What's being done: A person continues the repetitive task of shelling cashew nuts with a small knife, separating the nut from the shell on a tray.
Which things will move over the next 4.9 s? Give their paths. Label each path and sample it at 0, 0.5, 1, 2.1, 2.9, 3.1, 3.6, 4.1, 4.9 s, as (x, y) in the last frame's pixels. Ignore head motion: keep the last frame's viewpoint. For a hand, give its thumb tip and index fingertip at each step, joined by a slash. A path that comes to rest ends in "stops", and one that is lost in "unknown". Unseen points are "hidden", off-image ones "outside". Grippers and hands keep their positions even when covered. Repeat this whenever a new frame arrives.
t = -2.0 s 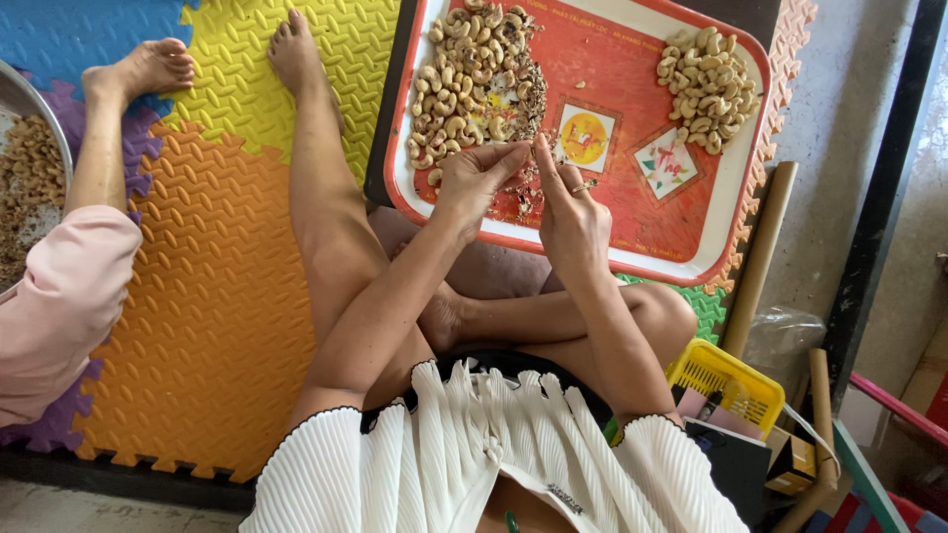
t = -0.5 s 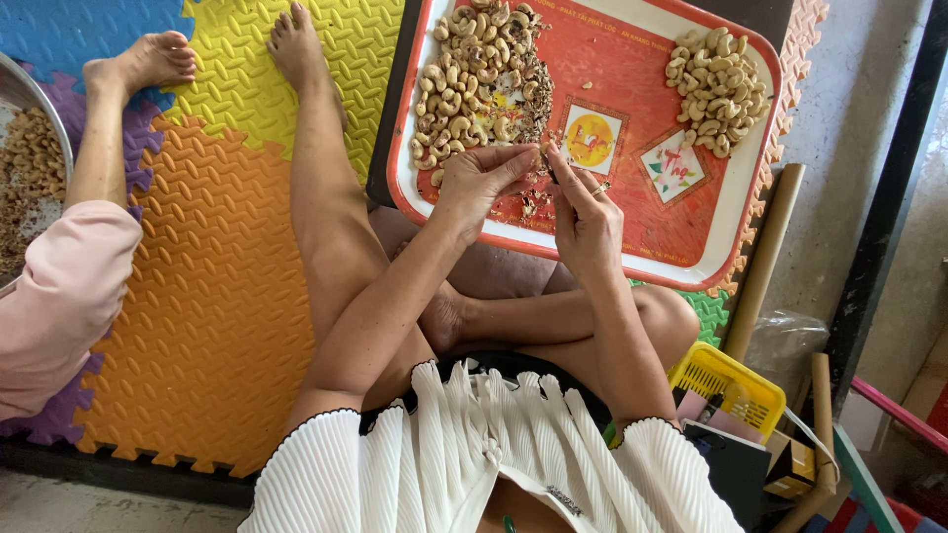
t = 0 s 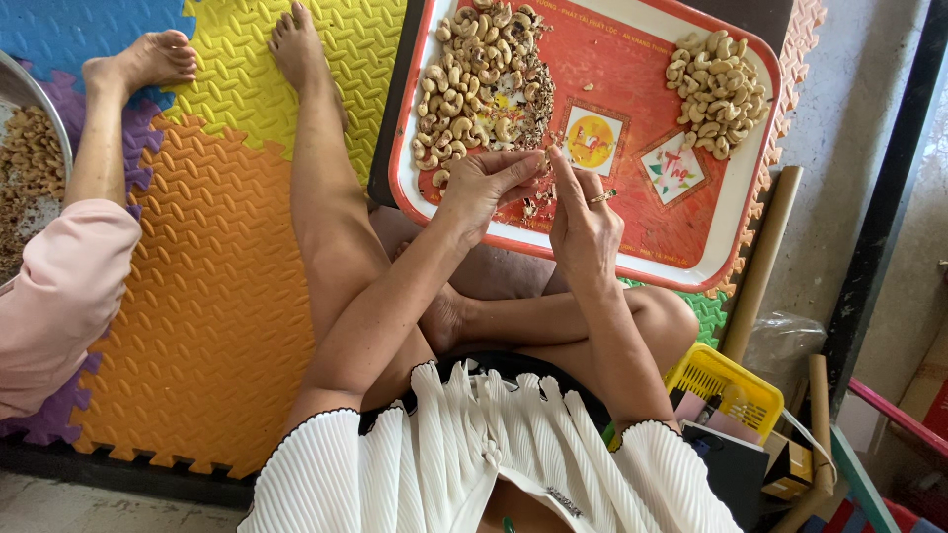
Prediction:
small black-handled knife: (559, 174) (564, 174) (557, 181) (551, 182) (570, 177) (568, 181) (573, 186) (568, 191) (536, 177)
cashew nut: (545, 155) (551, 155) (548, 158) (542, 158) (536, 154) (536, 153) (526, 152) (524, 146) (533, 140)
left hand: (540, 160)/(539, 154) (545, 165)/(542, 155) (543, 166)/(541, 151) (537, 164)/(536, 148) (533, 156)/(532, 144) (530, 154)/(534, 137) (517, 147)/(529, 132) (513, 142)/(523, 126) (524, 150)/(522, 134)
right hand: (568, 188)/(553, 150) (568, 189)/(565, 150) (560, 197)/(562, 152) (555, 197)/(556, 154) (568, 191)/(572, 148) (569, 196)/(574, 150) (574, 199)/(585, 151) (567, 203)/(579, 154) (535, 186)/(538, 143)

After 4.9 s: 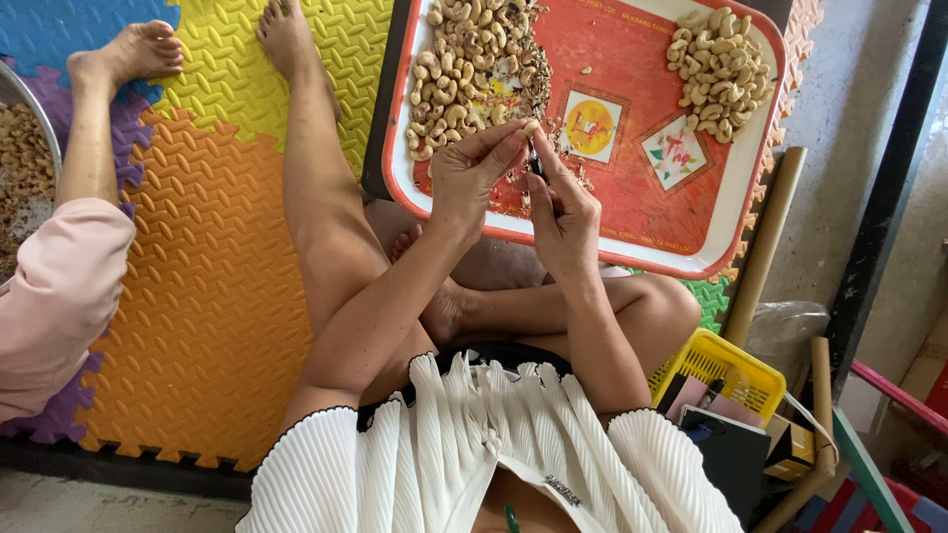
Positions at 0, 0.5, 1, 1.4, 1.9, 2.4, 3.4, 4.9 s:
small black-handled knife: (535, 166) (535, 165) (534, 161) (532, 162) (531, 158) (567, 158) (610, 216) (571, 190)
left hand: (522, 138)/(520, 121) (523, 137)/(520, 121) (519, 134)/(518, 119) (518, 135)/(519, 118) (516, 137)/(514, 120) (509, 132)/(510, 114) (525, 27)/(473, 52) (543, 160)/(553, 143)
right hand: (534, 176)/(537, 130) (539, 173)/(536, 132) (535, 173)/(547, 126) (534, 174)/(544, 128) (531, 170)/(540, 128) (564, 174)/(564, 132) (595, 218)/(601, 219) (577, 200)/(572, 163)

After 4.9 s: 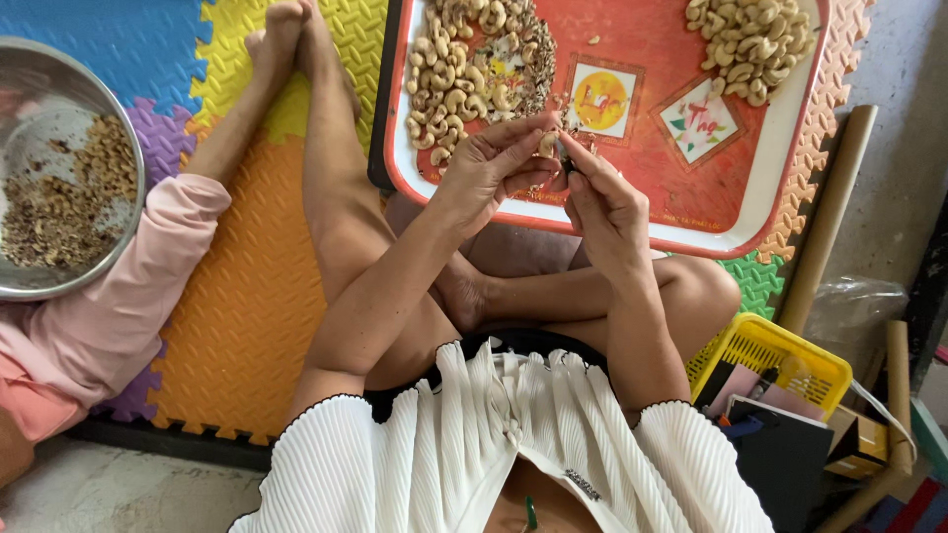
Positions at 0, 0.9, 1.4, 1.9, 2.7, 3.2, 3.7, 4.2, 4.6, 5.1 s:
small black-handled knife: (567, 166) (556, 169) (555, 163) (560, 147) (546, 164) (543, 166) (541, 162) (539, 156) (556, 171) (543, 158)
cashew nut: (550, 141) (547, 145) (542, 145) (532, 133) stops
left hand: (539, 137)/(550, 118) (533, 144)/(539, 131) (532, 145)/(538, 131) (528, 135)/(527, 116) (529, 142)/(532, 123) (525, 144)/(531, 125) (521, 146)/(524, 127) (522, 144)/(524, 128) stops
right hand: (575, 176)/(566, 138) (566, 180)/(565, 134) (565, 175)/(560, 135) (567, 157)/(569, 110) (556, 174)/(552, 126) (554, 178)/(550, 129) (550, 175)/(544, 129) (547, 167)/(534, 130) (556, 158)/(546, 115) (552, 170)/(543, 122)

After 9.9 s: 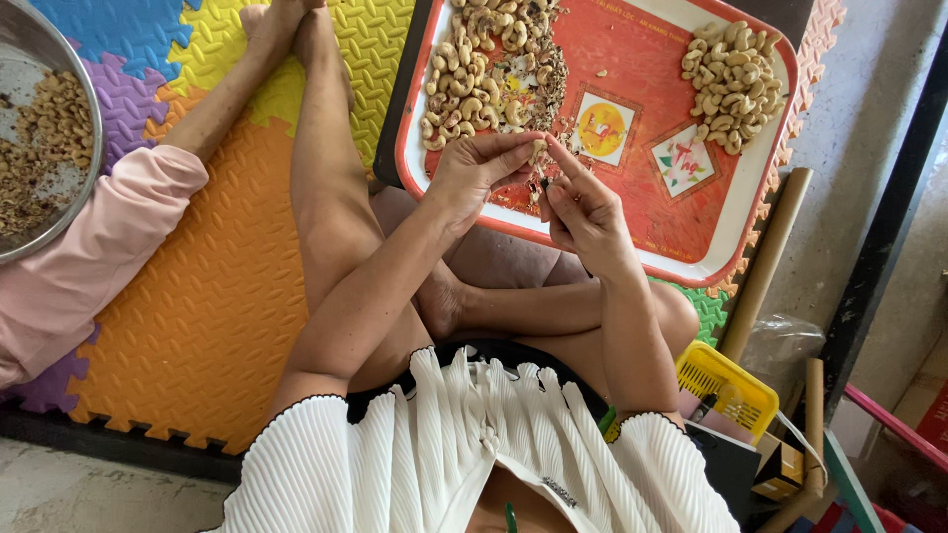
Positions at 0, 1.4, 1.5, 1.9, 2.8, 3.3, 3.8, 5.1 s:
small black-handled knife: (545, 182) (543, 179) (544, 180) (543, 182) (544, 172) (548, 171) (543, 180) (565, 201)
right hand: (553, 191)/(552, 142) (551, 190)/(552, 141) (551, 188)/(552, 140) (553, 192)/(553, 139) (550, 181)/(550, 137) (556, 184)/(548, 145) (551, 189)/(549, 139) (565, 169)/(560, 128)

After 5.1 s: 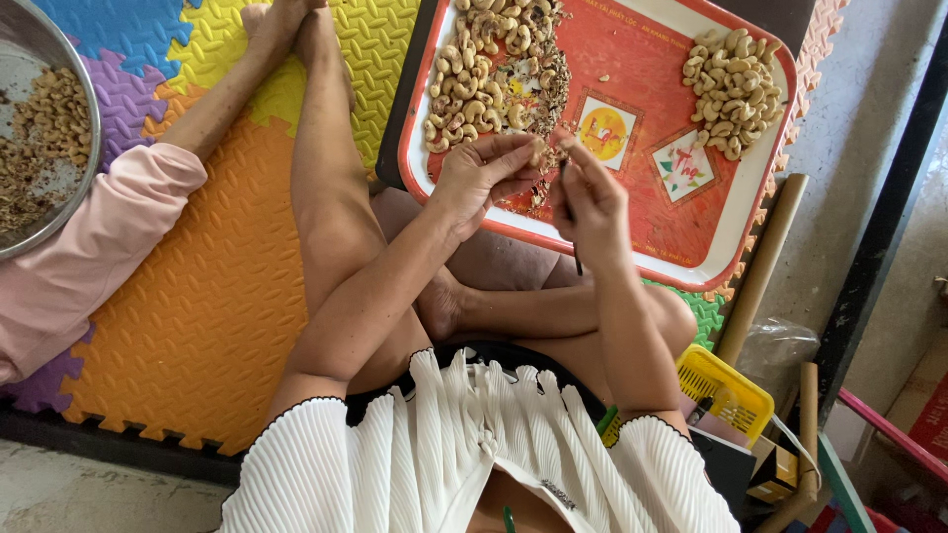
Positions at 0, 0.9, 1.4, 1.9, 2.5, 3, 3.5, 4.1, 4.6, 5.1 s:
small black-handled knife: (567, 204) (564, 207) (535, 169) (532, 153) (539, 187) (529, 148) (530, 153) (548, 192) (614, 191) (584, 182)
cashew nut: (538, 151) (529, 140) (527, 128) (523, 122) (522, 117) (518, 121) (518, 126) (496, 115) (520, 179) (540, 163)
left hand: (532, 149)/(536, 136) (529, 143)/(529, 118) (519, 134)/(522, 110) (517, 138)/(513, 110) (512, 141)/(508, 112) (509, 141)/(506, 116) (511, 146)/(507, 118) (491, 128)/(494, 98) (513, 180)/(516, 143) (544, 178)/(539, 141)
right hand: (568, 173)/(563, 131) (563, 181)/(558, 141) (538, 178)/(544, 133) (530, 167)/(540, 124) (547, 155)/(546, 113) (530, 164)/(539, 120) (536, 160)/(537, 121) (553, 157)/(547, 117) (588, 162)/(587, 150) (542, 174)/(551, 162)

